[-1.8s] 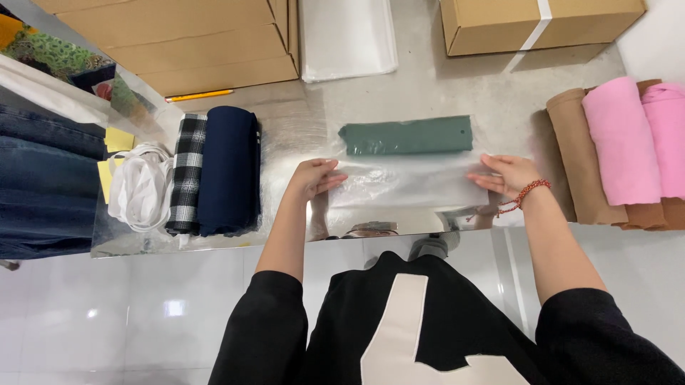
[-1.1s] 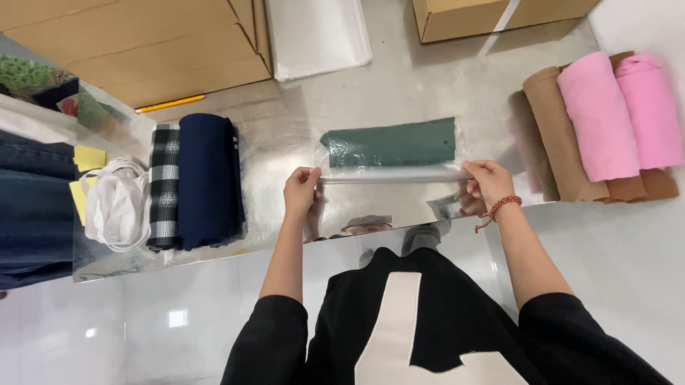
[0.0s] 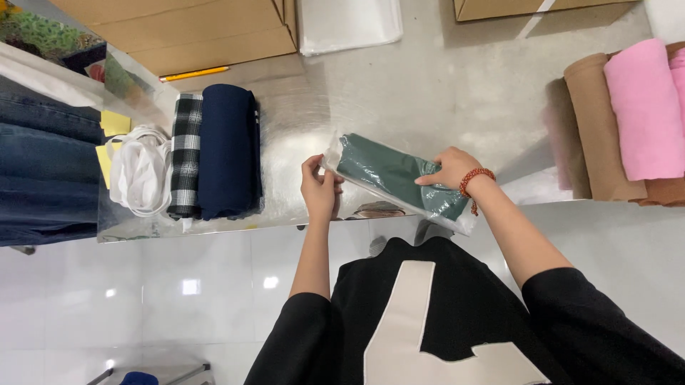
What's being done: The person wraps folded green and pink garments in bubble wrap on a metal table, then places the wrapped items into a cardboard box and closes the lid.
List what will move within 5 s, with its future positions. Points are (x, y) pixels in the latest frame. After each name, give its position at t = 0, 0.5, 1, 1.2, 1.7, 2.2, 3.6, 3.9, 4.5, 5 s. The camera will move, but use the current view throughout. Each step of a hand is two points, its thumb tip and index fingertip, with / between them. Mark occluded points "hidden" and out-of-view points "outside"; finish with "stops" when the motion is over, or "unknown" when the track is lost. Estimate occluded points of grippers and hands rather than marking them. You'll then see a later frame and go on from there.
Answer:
green garment in clear plastic bag: (398, 180) (539, 112) (545, 119) stops
clear plastic zip bag: (349, 24) (349, 24) (349, 24) (349, 24) (349, 24) (377, 115) (410, 111) (465, 79) (411, 124) (416, 131)
left hand: (327, 175)/(321, 159) (342, 167)/(341, 155) (338, 138)/(308, 118) (338, 132)/(308, 109) (334, 130)/(306, 105) (309, 132)/(313, 121) (341, 110)/(341, 113) outside (347, 168)/(347, 168) (333, 137)/(327, 130)
right hand: (418, 183)/(435, 172) (553, 134)/(588, 106) (458, 122)/(475, 102) (403, 92)/(409, 71) (385, 21)/(391, 12) (452, 118)/(445, 111) (475, 108)/(476, 103) (530, 139)/(521, 147) (443, 180)/(448, 183) (463, 195)/(462, 193)

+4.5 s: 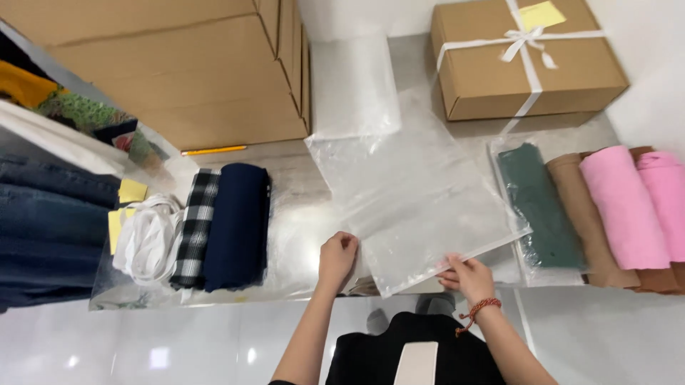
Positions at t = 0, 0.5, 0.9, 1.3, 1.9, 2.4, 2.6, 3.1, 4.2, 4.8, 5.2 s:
clear plastic zip bag: (415, 201) (420, 207) (428, 205) (416, 183) (412, 185) (410, 186) (412, 182) (396, 186) (404, 178) (414, 176) (414, 160)
left hand: (355, 240)/(355, 240) (345, 212)/(338, 204) (348, 175)/(341, 165) (339, 158)/(325, 140) (366, 265)/(365, 271) (364, 267)/(367, 279) (357, 266)/(364, 275) (332, 263)/(333, 271) (390, 241)/(395, 221) (394, 235)/(401, 209) (391, 232)/(394, 206)
right hand: (449, 257)/(453, 260) (469, 272)/(467, 270) (463, 269)/(463, 268) (436, 247)/(431, 246) (382, 259)/(386, 267) (366, 266)/(362, 284) (381, 262)/(376, 277) (493, 249)/(480, 258) (389, 242)/(394, 221) (377, 157)/(398, 107) (487, 232)/(481, 233)

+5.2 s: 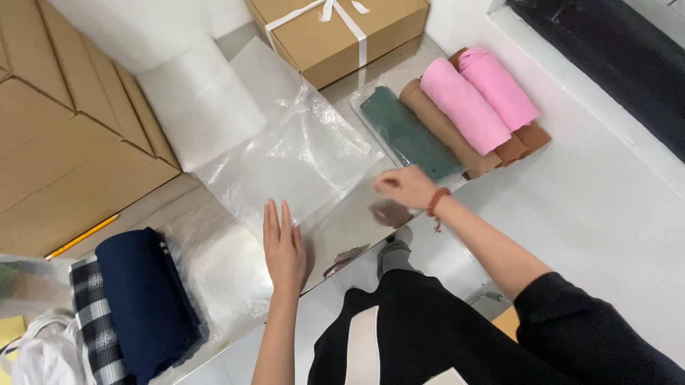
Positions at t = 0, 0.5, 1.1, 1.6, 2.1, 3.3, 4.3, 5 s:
clear plastic zip bag: (284, 150) (279, 162) (279, 162) (279, 162) (279, 162) (282, 165) (290, 182) (304, 201)
light pink rolled garment: (464, 106) (458, 104) (401, 142) (340, 222) (354, 232) (388, 210) (351, 221) (314, 192)
left hand: (295, 226)/(283, 202) (298, 232)/(281, 210) (341, 200)/(341, 188) (323, 200)/(323, 205) (347, 210)/(338, 203) (311, 237)/(302, 216) (308, 259)/(316, 226) (279, 278)/(259, 278)
right hand: (375, 182)/(373, 184) (448, 116)/(474, 97) (388, 152)/(410, 135) (352, 207)/(352, 202) (380, 179)/(349, 195) (382, 191)/(376, 201) (337, 207)/(347, 198) (318, 183)/(350, 156)

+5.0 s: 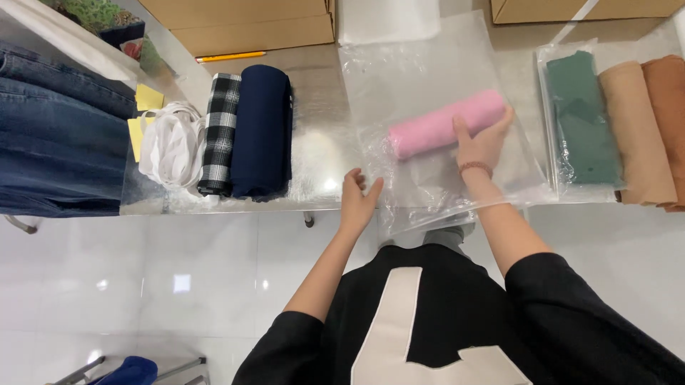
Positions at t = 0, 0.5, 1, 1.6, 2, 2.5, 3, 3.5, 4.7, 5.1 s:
clear plastic zip bag: (433, 128) (437, 125) (432, 119) (421, 124) (412, 134) (387, 142) (391, 146) (432, 167) (456, 136) (458, 119)
light pink rolled garment: (446, 125) (448, 134) (441, 130) (420, 93) (410, 95) (371, 83) (361, 67) (413, 82) (450, 46) (447, 20)
left hand: (381, 179)/(358, 171) (385, 173)/(363, 162) (399, 161)/(363, 147) (397, 173)/(349, 154) (384, 193)/(341, 172) (357, 206)/(319, 187) (363, 210)/(321, 195) (358, 138)/(335, 130) (387, 85)/(383, 73) (380, 80)/(377, 83)
right hand: (458, 117)/(511, 107) (435, 171)/(424, 141) (428, 174)/(420, 154) (408, 129)/(401, 114) (401, 129)/(395, 116) (368, 116)/(360, 103) (360, 109)/(354, 86) (448, 146)/(467, 117) (431, 95)/(437, 78) (428, 78)/(434, 59)

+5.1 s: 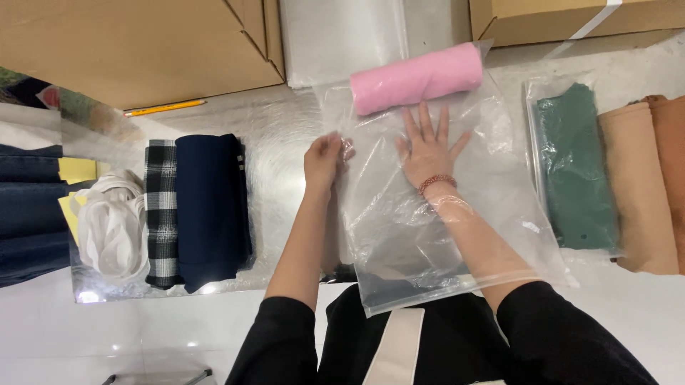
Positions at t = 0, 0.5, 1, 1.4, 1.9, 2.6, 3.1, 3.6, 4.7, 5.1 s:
clear plastic zip bag: (437, 182) (427, 184) (423, 192) (416, 206) (403, 205) (401, 187) stops
light pink rolled garment: (416, 79) (400, 109) stops
left hand: (344, 137)/(341, 136) (346, 201)/(331, 191) (341, 208)/(329, 199) (348, 245)/(318, 220) (373, 186)/(355, 161) (387, 174)/(379, 144) (364, 169)/(352, 142) (355, 171)/(322, 145) (361, 242)/(346, 216) (326, 290)/(320, 281)
right hand: (400, 136)/(406, 110) (468, 228)/(494, 201) (534, 300)/(514, 298) (536, 245)/(524, 237) (428, 156)/(430, 125) (387, 174)/(384, 149) (445, 164)/(446, 140) (463, 163)/(483, 138) (419, 244)/(425, 215) (463, 286)/(476, 271)

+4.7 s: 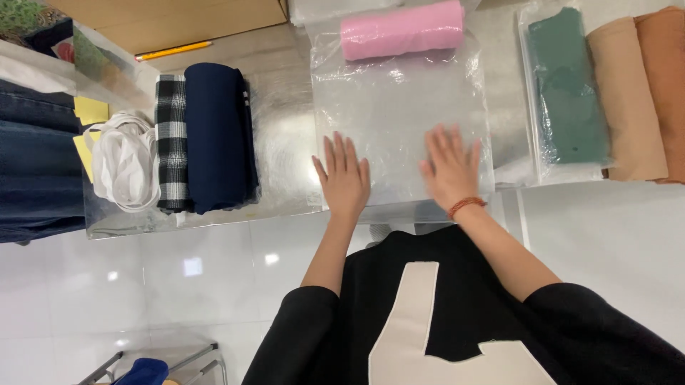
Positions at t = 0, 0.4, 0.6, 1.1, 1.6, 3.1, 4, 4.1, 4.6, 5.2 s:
clear plastic zip bag: (401, 112) (401, 112) (403, 119) (404, 129) (412, 136) (402, 125) (413, 111) (409, 111) (394, 122) (411, 130)
left hand: (366, 159)/(351, 138) (332, 210)/(327, 198) (324, 223)/(318, 218) (340, 227)/(338, 228) (333, 230)/(330, 242) (505, 173)/(488, 183) (348, 190)/(342, 194) (315, 187)/(309, 195) (340, 201)/(333, 229) (434, 182)/(436, 177)
right hand: (421, 161)/(427, 134) (464, 197)/(477, 181) (498, 193)/(514, 196) (487, 202)/(490, 203) (512, 203)/(517, 204) (505, 167)/(497, 170) (544, 123)/(536, 132) (547, 116)/(542, 133) (522, 128)/(507, 137) (577, 145)/(546, 149)

